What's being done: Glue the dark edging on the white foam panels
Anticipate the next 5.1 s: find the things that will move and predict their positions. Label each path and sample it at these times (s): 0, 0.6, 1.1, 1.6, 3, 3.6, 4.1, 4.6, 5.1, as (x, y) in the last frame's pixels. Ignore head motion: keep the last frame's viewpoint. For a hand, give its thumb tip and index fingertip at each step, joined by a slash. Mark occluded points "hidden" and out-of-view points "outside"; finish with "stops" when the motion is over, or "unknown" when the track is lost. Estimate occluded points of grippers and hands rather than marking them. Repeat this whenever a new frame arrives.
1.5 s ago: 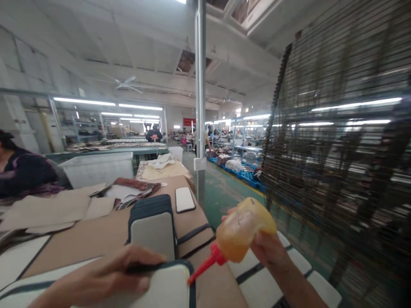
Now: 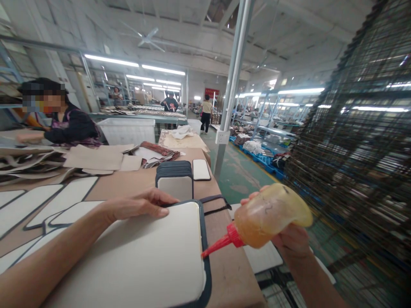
yellow glue bottle with red nozzle: (266, 216) (262, 213) (264, 215) (267, 220) (248, 208) (223, 212) (203, 218) (199, 225) (196, 227)
white foam panel with dark edging: (132, 261) (142, 244) (149, 233) (134, 250) (152, 237) (138, 241) (128, 248) (122, 249) (124, 237)
right hand: (283, 220)/(267, 189) (283, 226)/(264, 193) (278, 217)/(261, 191) (282, 220)/(267, 194) (253, 210)/(259, 187) (227, 215)/(233, 197) (208, 220)/(211, 205) (204, 227)/(205, 208) (199, 229)/(200, 208)

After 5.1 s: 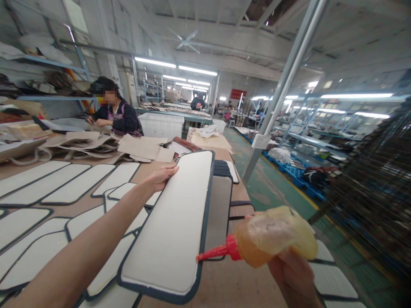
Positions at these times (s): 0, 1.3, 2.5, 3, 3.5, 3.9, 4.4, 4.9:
yellow glue bottle with red nozzle: (270, 237) (268, 229) (271, 252) (308, 233) (299, 199) (303, 208) (306, 212) (313, 225)
white foam panel with dark edging: (175, 224) (163, 183) (212, 224) (198, 225) (187, 231) (180, 232) (175, 232) (169, 232)
left hand: (183, 170)/(186, 168) (130, 169)/(137, 162) (214, 193)/(212, 183) (207, 198)/(210, 193) (201, 203)/(207, 198) (193, 198)/(200, 195) (191, 199)/(202, 198) (189, 199)/(199, 199)
right hand: (280, 241)/(268, 216) (280, 232)/(279, 215) (286, 256)/(270, 238) (327, 236)/(311, 222) (314, 202)/(300, 180) (317, 211)/(297, 183) (319, 215)/(302, 187) (331, 230)/(309, 196)

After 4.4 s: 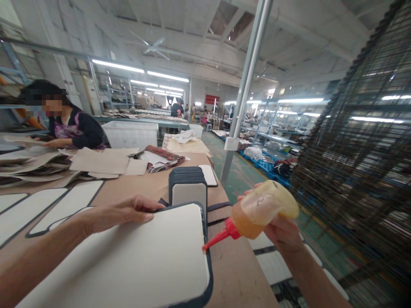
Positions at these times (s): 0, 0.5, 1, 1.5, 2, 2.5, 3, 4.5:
yellow glue bottle with red nozzle: (261, 210) (267, 221) (270, 222) (265, 220) (254, 225) (251, 228) (242, 236) (223, 262)
white foam panel with dark edging: (135, 261) (125, 264) (137, 251) (156, 242) (153, 249) (155, 252) (149, 259) (143, 230)
left hand: (154, 217)/(169, 212) (151, 218)/(165, 215) (147, 210)/(159, 205) (159, 211)/(166, 204) (163, 210)/(167, 202) (166, 209)/(169, 199) (159, 204)/(164, 197) (138, 194)/(139, 190)
right hand: (269, 211)/(258, 186) (278, 223)/(264, 193) (280, 228)/(279, 198) (271, 224)/(278, 203) (261, 229)/(266, 208) (256, 233)/(261, 211) (245, 239)/(251, 208) (233, 259)/(228, 233)

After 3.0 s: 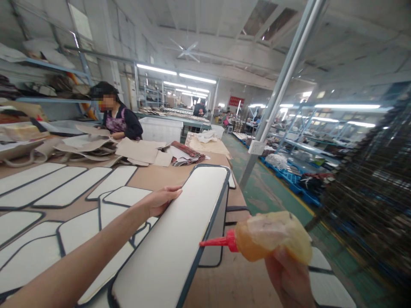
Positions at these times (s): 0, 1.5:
yellow glue bottle with red nozzle: (270, 238) (251, 256)
white foam panel with dark edging: (177, 238) (171, 213)
left hand: (188, 193)/(192, 188) (170, 181)/(171, 178)
right hand: (275, 241)/(280, 213) (261, 255)/(255, 231)

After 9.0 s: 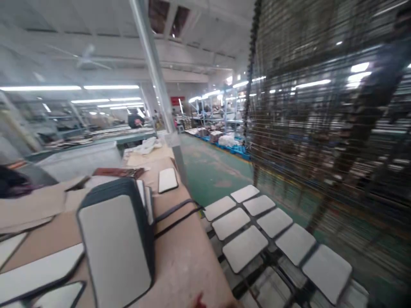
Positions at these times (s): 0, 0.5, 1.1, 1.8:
yellow glue bottle with red nozzle: hidden hidden (207, 204) (144, 243)
white foam panel with dark edging: (116, 252) (126, 248) (129, 246) hidden

